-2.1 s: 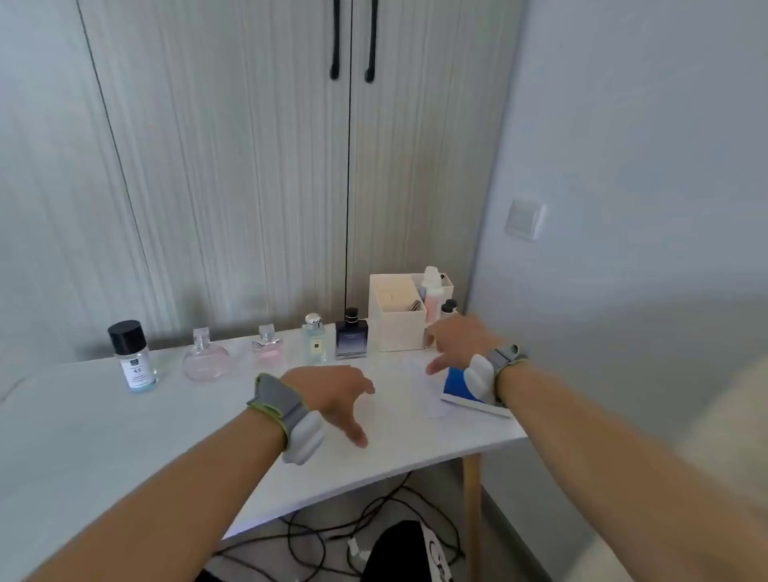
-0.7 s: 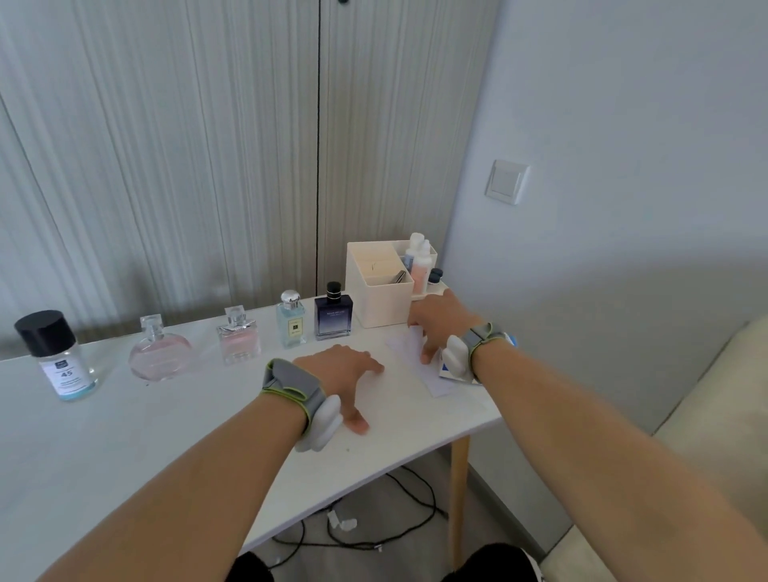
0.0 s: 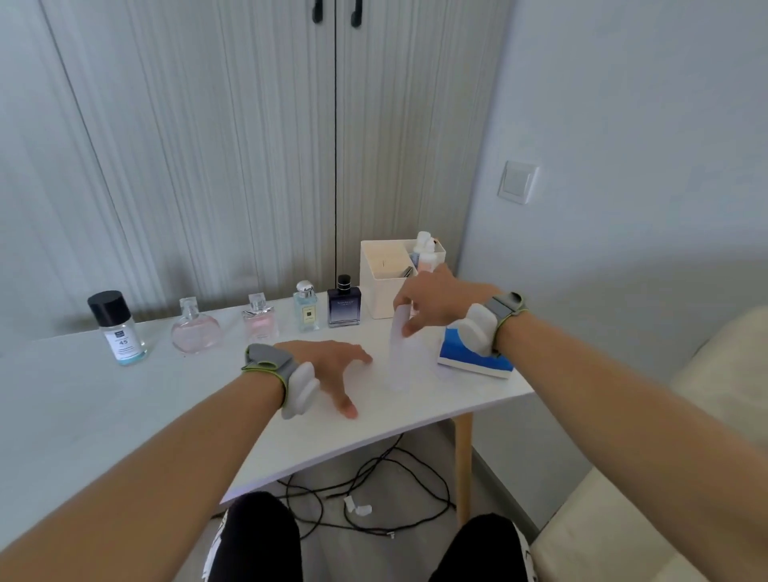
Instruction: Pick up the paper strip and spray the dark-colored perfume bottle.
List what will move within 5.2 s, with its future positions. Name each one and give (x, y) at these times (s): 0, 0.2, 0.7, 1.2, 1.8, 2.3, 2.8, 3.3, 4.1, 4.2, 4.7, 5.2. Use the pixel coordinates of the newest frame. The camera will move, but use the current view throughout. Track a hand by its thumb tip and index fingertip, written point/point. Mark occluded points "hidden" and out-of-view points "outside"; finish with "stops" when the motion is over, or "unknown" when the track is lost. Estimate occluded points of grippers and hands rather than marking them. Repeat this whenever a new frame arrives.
white paper strip: (400, 348) (390, 343) (350, 350) (318, 315) (330, 310) (314, 308) (322, 303) (325, 303) (319, 303) (315, 299) (308, 293) (292, 285)
dark blue perfume bottle: (344, 306) (344, 306) (344, 306) (344, 306) (348, 307) (357, 325) (348, 339) (341, 342) (346, 340) (342, 336) (339, 330) (328, 317)
black perfume cap: (343, 281) (343, 281) (343, 281) (343, 281) (349, 281) (359, 297) (352, 308) (346, 308) (389, 294) (381, 300) (360, 331) (353, 336)
left hand: (358, 409)/(369, 352) (383, 393)/(374, 349) (346, 368)/(354, 368) (324, 332)/(322, 352) (327, 321)/(325, 325) (321, 325)/(303, 326) (349, 335)/(339, 321) (343, 331)/(338, 333) (345, 332)/(336, 329) (343, 327)/(334, 327) (335, 321)/(329, 317) (327, 313)/(317, 307)
right hand: (401, 327)/(399, 308) (395, 331)/(394, 313) (377, 333)/(372, 316) (366, 300)/(364, 287) (342, 286)/(348, 276) (354, 302)/(363, 295) (353, 312)/(351, 307) (347, 303)/(340, 304) (388, 291)/(388, 285) (376, 299)/(380, 295) (352, 327)/(360, 317) (371, 290)/(360, 300)

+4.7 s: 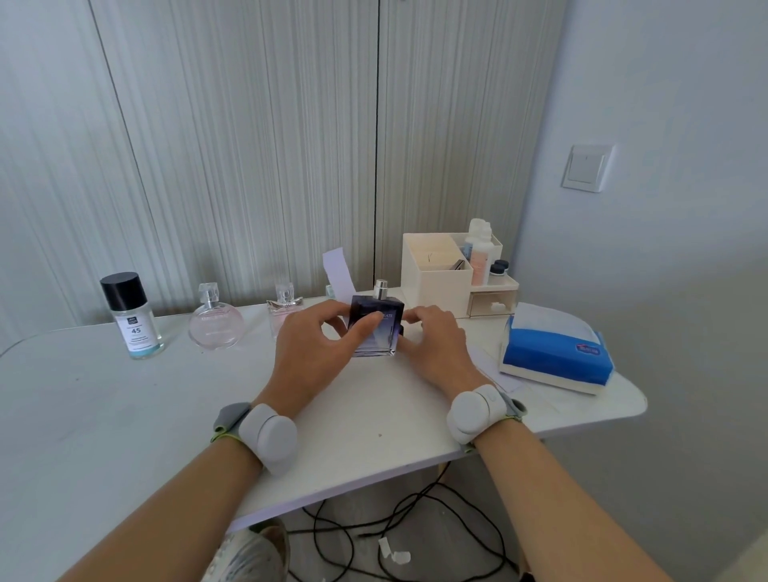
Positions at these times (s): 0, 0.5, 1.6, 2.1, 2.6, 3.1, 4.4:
white paper strip: (340, 277) (321, 266) (328, 268) (283, 256) (308, 266) (336, 274) (333, 288)
dark blue perfume bottle: (376, 325) (363, 309) (368, 307) (362, 306) (363, 310) (362, 314) (376, 299)
left hand: (372, 312)/(364, 310) (362, 300)/(351, 296) (361, 297)/(351, 281) (319, 282)/(314, 274) (319, 287)/(312, 286) (316, 289)/(312, 293) (330, 296)/(324, 298)
right hand: (392, 327)/(401, 316) (416, 275)/(401, 290) (384, 282)/(346, 305) (387, 284)/(338, 305) (381, 288)/(342, 313) (378, 290)/(352, 316) (399, 278)/(362, 298)

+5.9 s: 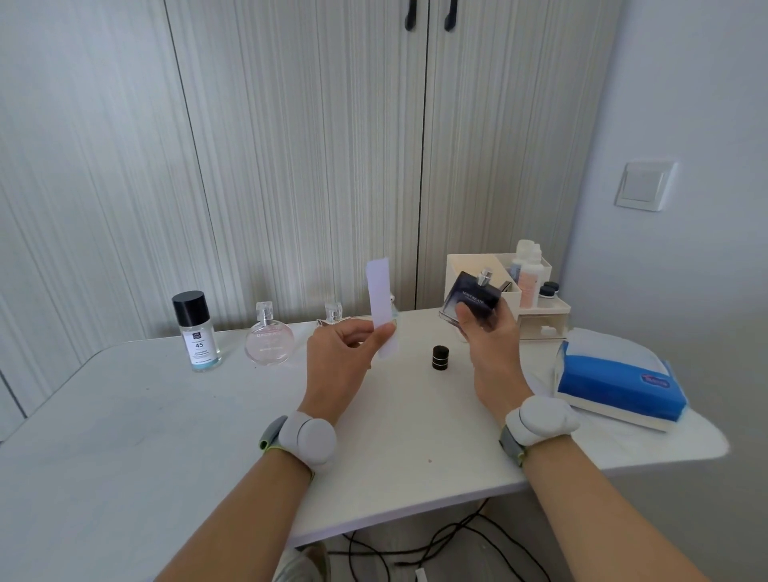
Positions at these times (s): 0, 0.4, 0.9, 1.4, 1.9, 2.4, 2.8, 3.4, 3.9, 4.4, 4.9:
dark blue perfume bottle: (470, 301) (440, 307) (427, 324) stops
black perfume cap: (440, 358) (440, 358) (440, 358) (440, 358) (440, 358) (439, 356) (439, 357) (441, 285) (429, 290) (431, 294) hidden
right hand: (459, 304)/(473, 285) (431, 314)/(440, 293) (425, 327)/(430, 301) (427, 328)/(432, 301) (435, 330)/(452, 301) (423, 347)/(446, 319) (432, 356)/(440, 333) (439, 285)/(445, 275) (428, 290)/(433, 278) (429, 297)/(434, 287) (414, 305)/(422, 302)

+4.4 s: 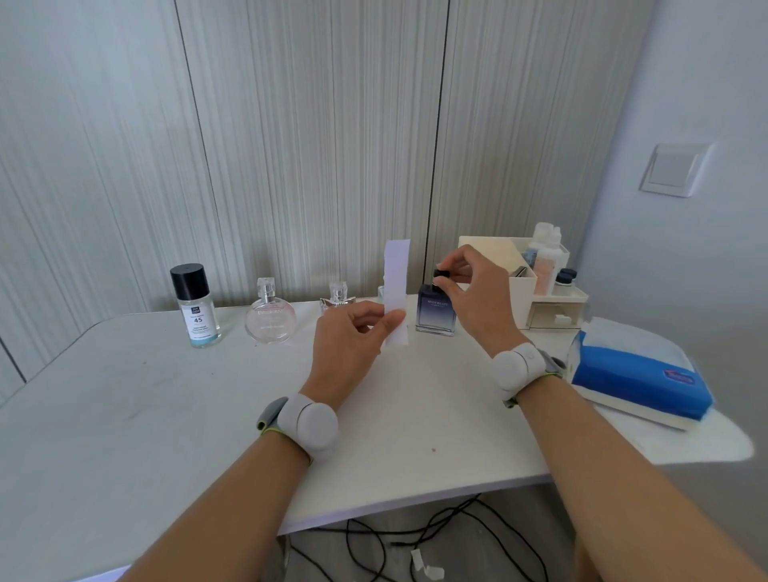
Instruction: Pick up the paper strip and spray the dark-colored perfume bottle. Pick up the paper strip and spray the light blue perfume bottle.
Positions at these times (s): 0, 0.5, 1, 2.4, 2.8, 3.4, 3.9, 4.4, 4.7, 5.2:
white paper strip: (396, 292) (397, 291) (403, 294) (431, 314) (428, 312) (473, 318) (481, 380) (475, 386) stops
left hand: (396, 310)/(394, 313) (396, 311)/(392, 316) (405, 316)/(403, 321) (426, 334)/(421, 344) (426, 334)/(420, 341) stops
right hand: (438, 280)/(444, 270) (422, 287)/(431, 285) (411, 295)/(418, 296) (438, 260)/(441, 262) (426, 303)/(433, 298) (475, 308)/(482, 306) (471, 373)/(484, 371) (466, 380)/(472, 358) (531, 320)/(536, 304) (535, 391)/(503, 336)

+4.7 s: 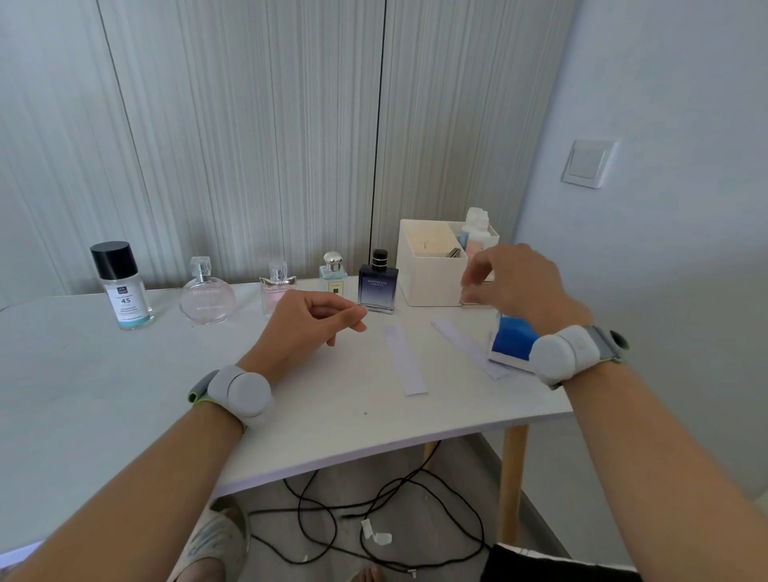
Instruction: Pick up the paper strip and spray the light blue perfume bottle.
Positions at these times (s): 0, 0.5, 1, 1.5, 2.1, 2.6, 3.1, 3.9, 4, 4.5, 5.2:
white paper strip: hidden hidden hidden (477, 350) (421, 293) (370, 309) (366, 299) (363, 297) (355, 292) (306, 279) (287, 257)
white paper strip: hidden hidden hidden (478, 353) (421, 294) (384, 307) (467, 303) (459, 339) stops
light blue perfume bottle: (332, 282) (332, 282) (332, 282) (332, 282) (332, 282) (332, 282) (332, 282) (332, 282) (332, 282) (332, 282) (334, 307)
left hand: (360, 305)/(361, 311) (361, 306)/(361, 312) (362, 307)/(361, 314) (362, 307)/(361, 312) (361, 306)/(361, 312) (370, 320)/(363, 308) (366, 315)/(356, 306) (364, 312)/(355, 307) (356, 309)/(347, 309) (305, 293)/(303, 297) (293, 302)/(304, 291)
right hand: (460, 295)/(464, 281) (462, 359)/(438, 312) (463, 358)/(442, 324) (456, 344)/(452, 324) (413, 301)/(404, 265) (378, 300)/(368, 250) (449, 320)/(447, 237) (420, 309)/(421, 288) (403, 294)/(403, 281) (328, 254)/(324, 230) (332, 273)/(334, 267)

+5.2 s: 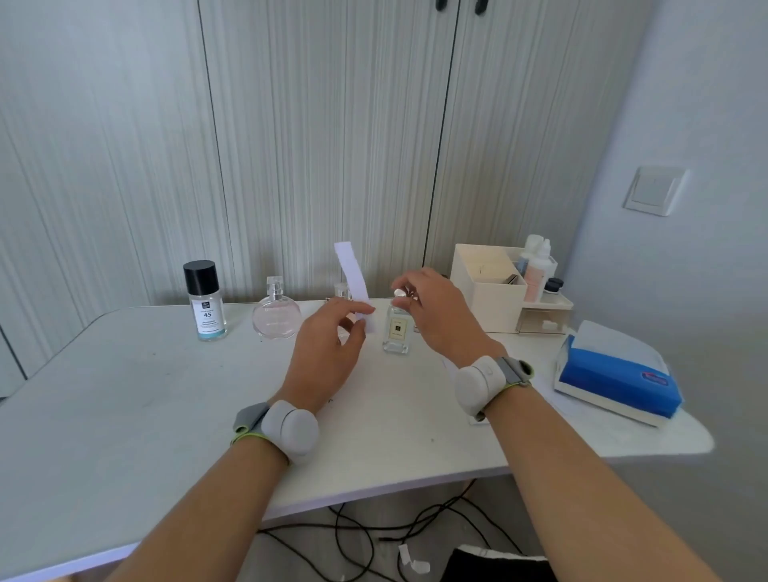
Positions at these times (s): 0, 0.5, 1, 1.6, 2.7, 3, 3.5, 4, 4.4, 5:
white paper strip: (355, 280) (376, 284) (400, 287) (386, 284) (355, 266) (364, 268) (365, 272) (364, 273) (374, 284) (384, 288)
light blue perfume bottle: (397, 329) (403, 337) (410, 357) (405, 341) (384, 315) (384, 317) (402, 315) (399, 304) (396, 299) (420, 289)
silver perfume cap: (402, 294) (410, 302) (429, 329) (444, 296) (421, 350) (421, 350) hidden hidden hidden hidden
left hand: (358, 322)/(370, 312) (405, 345)/(394, 316) (408, 360)/(407, 331) (400, 348)/(394, 321) (386, 318)/(375, 300) (384, 314)/(384, 306) (398, 325)/(391, 305) (385, 319)/(384, 313) (368, 306)/(387, 321) (378, 293)/(398, 319)
right hand: (396, 296)/(397, 290) (406, 305)/(403, 297) (397, 315)/(419, 323) (421, 273)/(432, 295) (414, 314)/(422, 311) (420, 292)/(405, 307) (402, 300)/(415, 317) (399, 287)/(417, 310) (401, 281)/(402, 308) (421, 266)/(402, 271)

